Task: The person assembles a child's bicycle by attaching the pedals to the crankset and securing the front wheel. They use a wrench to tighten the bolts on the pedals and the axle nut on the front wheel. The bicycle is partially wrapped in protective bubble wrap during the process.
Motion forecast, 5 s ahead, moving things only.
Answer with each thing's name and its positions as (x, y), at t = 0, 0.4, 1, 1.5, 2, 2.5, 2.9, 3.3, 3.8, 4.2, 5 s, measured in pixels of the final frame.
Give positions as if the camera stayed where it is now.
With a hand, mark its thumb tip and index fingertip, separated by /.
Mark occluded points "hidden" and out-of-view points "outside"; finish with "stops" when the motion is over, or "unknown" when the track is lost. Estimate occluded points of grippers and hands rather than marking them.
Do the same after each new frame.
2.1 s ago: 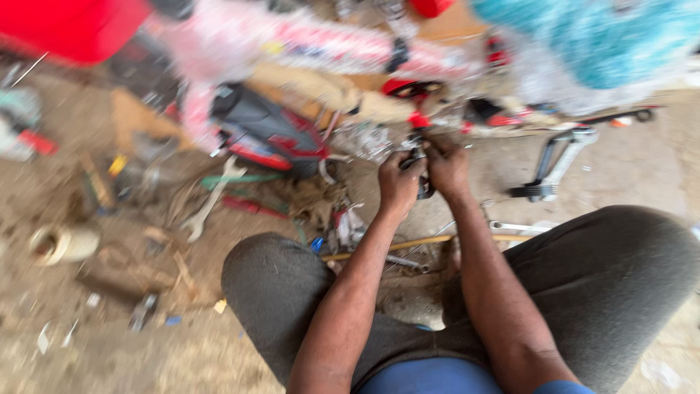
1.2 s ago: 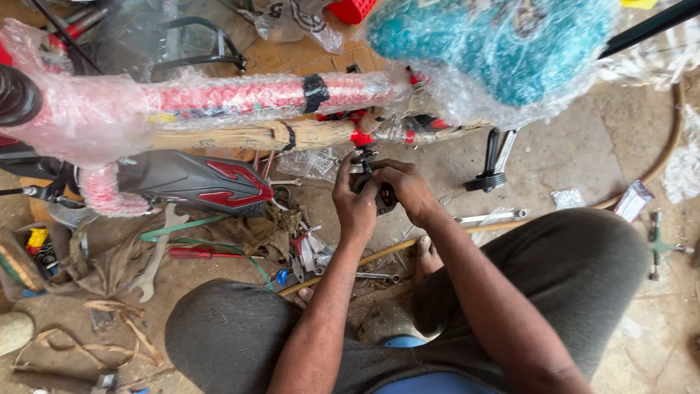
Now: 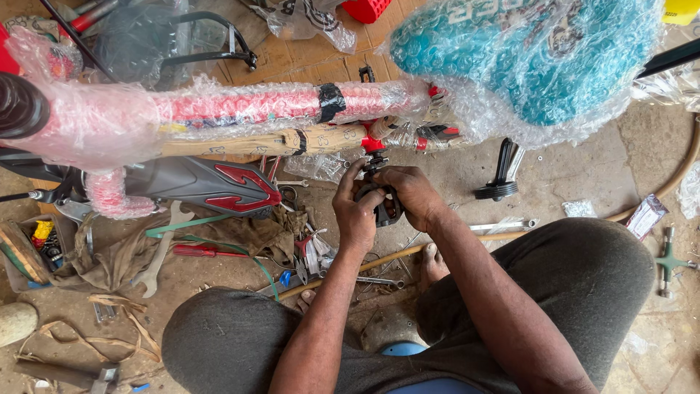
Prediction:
left hand: (380, 195)/(364, 162) (379, 196)/(366, 161) (385, 191)/(367, 158) (386, 189)/(371, 156) (384, 190)/(370, 159) (384, 191)/(374, 159) (383, 195)/(376, 161) (383, 193)/(373, 159) (384, 193)/(370, 164) (383, 193)/(369, 167) (389, 198)/(372, 180)
right hand: (382, 175)/(373, 182) (380, 176)/(373, 181) (376, 175)/(376, 153) (375, 174)/(376, 154) (368, 175)/(374, 160) (376, 176)/(376, 156) (377, 177)/(378, 157) (374, 177)/(374, 158) (381, 178)/(378, 160) (372, 175)/(374, 158) (374, 166)/(375, 153)

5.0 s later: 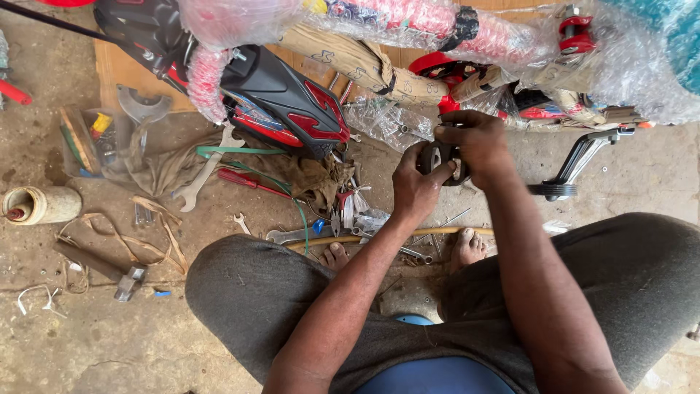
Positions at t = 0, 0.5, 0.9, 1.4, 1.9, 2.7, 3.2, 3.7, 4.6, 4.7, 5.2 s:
black bicycle pedal: (443, 162) (443, 159) (443, 160) (442, 171) (443, 172) (437, 179) (429, 180) (433, 172) (467, 161) stops
flat dark pedal wrench: (297, 234) (297, 234) (297, 234) (297, 234) (297, 234) (297, 234) (297, 234) (297, 234) (297, 234) (297, 234) (314, 205)
brown cloth rag: (315, 181) (315, 181) (315, 181) (315, 181) (315, 181) (319, 185) (303, 174) (222, 144) (274, 170) stops
left hand: (450, 167)/(433, 147) (452, 167)/(442, 153) (440, 166)/(431, 150) (442, 154)/(441, 148) (441, 152)/(441, 149) (336, 212)/(336, 213) (251, 178)/(263, 165) (302, 165)/(286, 137) (454, 151)/(446, 144) (463, 154)/(455, 152) (469, 161)/(465, 161)
right hand: (440, 132)/(443, 119) (445, 133)/(448, 119) (448, 130)/(441, 115) (445, 143)/(440, 130) (449, 146)/(441, 135) (449, 144)/(442, 137) (442, 150)/(434, 140) (445, 140)/(432, 129) (337, 221)/(333, 207) (349, 205)/(349, 191) (350, 210)/(352, 211)

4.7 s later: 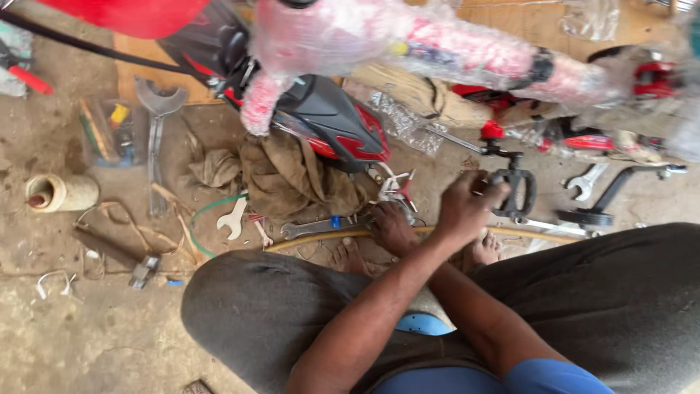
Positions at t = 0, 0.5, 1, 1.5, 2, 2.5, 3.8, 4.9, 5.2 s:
black bicycle pedal: (511, 193) (511, 193) (496, 207) (493, 200) (495, 204) (506, 207) (492, 218) (428, 213) (449, 196)
flat dark pedal wrench: (323, 227) (336, 230) (530, 251) (678, 274) outside (654, 211) (612, 204) (547, 205) (542, 202)
black crank arm: (502, 153) (502, 153) (502, 153) (502, 153) (502, 153) (502, 153) (498, 177) (454, 179) (452, 176)
left hand: (505, 190)/(494, 184) (512, 198)/(505, 195) (504, 191)/(502, 183) (506, 192)/(501, 186) (507, 195)/(504, 189) (520, 196)/(513, 193) (498, 206)/(498, 204) (432, 206)/(431, 205) (474, 194)/(464, 194)
right hand: (372, 226)/(371, 212) (371, 229)/(374, 230) (541, 251)/(539, 249) (616, 255)/(601, 242) outside/(687, 181) (633, 168)/(621, 180) (645, 212)/(639, 207) (552, 202)/(537, 204) (527, 189)/(521, 182)

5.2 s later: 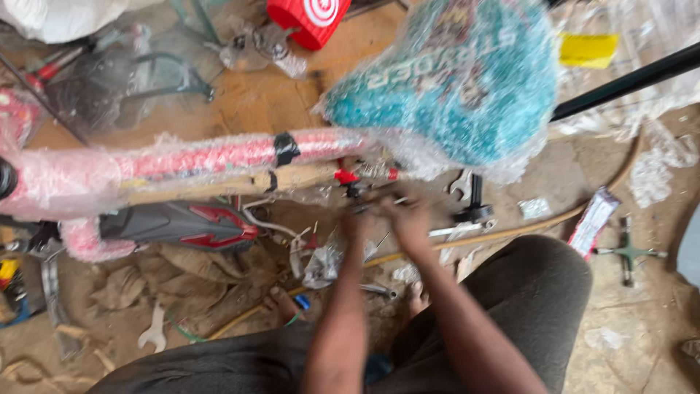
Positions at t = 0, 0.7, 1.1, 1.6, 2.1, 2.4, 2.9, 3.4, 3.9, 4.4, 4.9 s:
black bicycle pedal: (359, 210) (378, 210) (367, 210) (350, 211) (331, 212) (339, 212) (372, 214) (368, 217) (415, 208) (409, 211) (417, 208)
flat dark pedal wrench: (396, 199) (409, 185) (360, 207) (350, 208) (337, 209) (384, 171) (443, 191) (432, 189) (488, 227) (343, 231) (361, 215)
black crank arm: (353, 193) (359, 186) (349, 178) (351, 185) (341, 185) (335, 185) (355, 194) (360, 187) (384, 186) stops
left hand: (378, 201)/(371, 204) (384, 197)/(373, 199) (380, 201)/(366, 198) (349, 215)/(341, 212) (335, 204)/(329, 195) (345, 207)/(343, 200) (382, 200)/(376, 198) (373, 208)/(371, 207) (404, 201)/(398, 217) (356, 234)/(352, 241) (348, 230)/(352, 216)
right hand: (382, 192)/(377, 188) (415, 170)/(412, 173) (343, 212)/(346, 203) (303, 235)/(296, 216) (304, 218)/(326, 195) (376, 162)/(380, 150) (509, 157)/(510, 164) (483, 173)/(509, 158) (570, 245)/(547, 226) (413, 204)/(421, 196) (414, 204)/(417, 188)

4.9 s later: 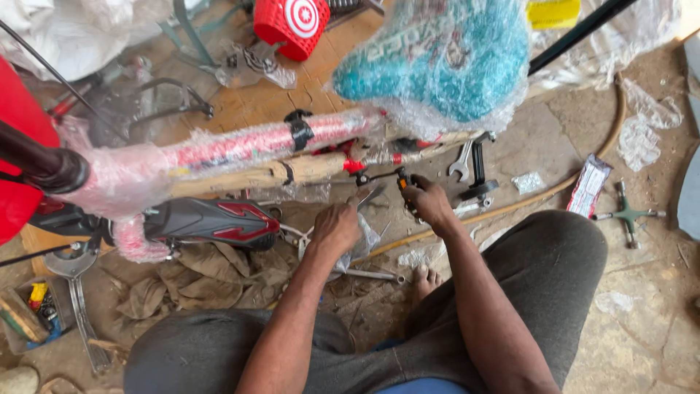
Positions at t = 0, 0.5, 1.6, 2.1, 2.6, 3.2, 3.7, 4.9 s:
black bicycle pedal: (410, 193) (410, 186) (405, 192) (399, 186) (405, 179) (406, 181) (405, 186) hidden
flat dark pedal wrench: (359, 205) (363, 196) (370, 199) (352, 206) (368, 192) (488, 154) (457, 154) hidden
left hand: (347, 220)/(350, 208) (358, 207)/(354, 197) (369, 204)/(363, 195) (340, 222)/(337, 221) (374, 198)/(377, 188) (418, 193)/(404, 204) (410, 190)/(408, 183) (411, 189)/(423, 182)
right hand: (407, 188)/(409, 175) (400, 200)/(408, 182) (396, 197)/(404, 191) (389, 190)/(404, 167) (383, 227)/(387, 215) (493, 144)/(506, 136) (468, 143)/(474, 139) (368, 197)/(346, 186)

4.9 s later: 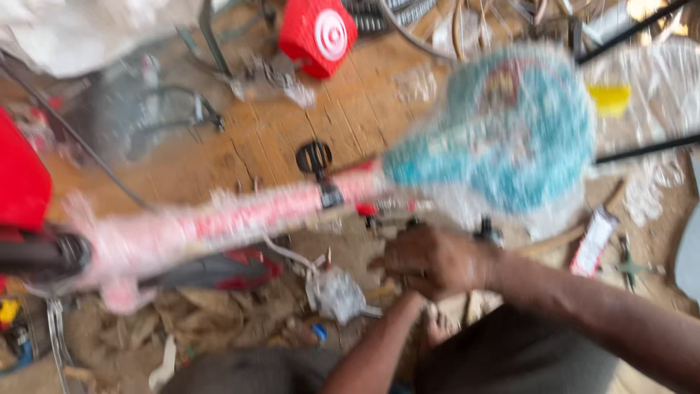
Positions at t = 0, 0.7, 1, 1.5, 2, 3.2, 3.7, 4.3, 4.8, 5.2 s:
black bicycle pedal: hidden (430, 238) (428, 251) (416, 242) (413, 234) (430, 235) (425, 230) (439, 270) stops
flat dark pedal wrench: hidden (382, 242) (389, 253) (380, 257) (377, 249) (383, 252) (342, 266) (345, 321) (338, 320) (338, 320)
black crank arm: (390, 222) (404, 222) (397, 230) (393, 231) (387, 219) (406, 220) (398, 224) (408, 246) stops
left hand: (427, 240)/(439, 232) (436, 232)/(428, 238) (436, 270)/(420, 256) (358, 280)/(358, 280) (350, 273)/(349, 274) (359, 258)/(363, 254) (348, 277)/(343, 273) (201, 320)/(206, 322) (215, 295)/(240, 289) (206, 305)/(227, 276)
right hand: (395, 277)/(373, 267) (321, 275)/(318, 266) (329, 292)/(308, 256) (397, 251)/(427, 221) (400, 243)/(423, 235) (410, 241)/(436, 215) (405, 239)/(425, 217) (355, 258)/(358, 246) (303, 275)/(300, 281) (299, 295)/(299, 298)

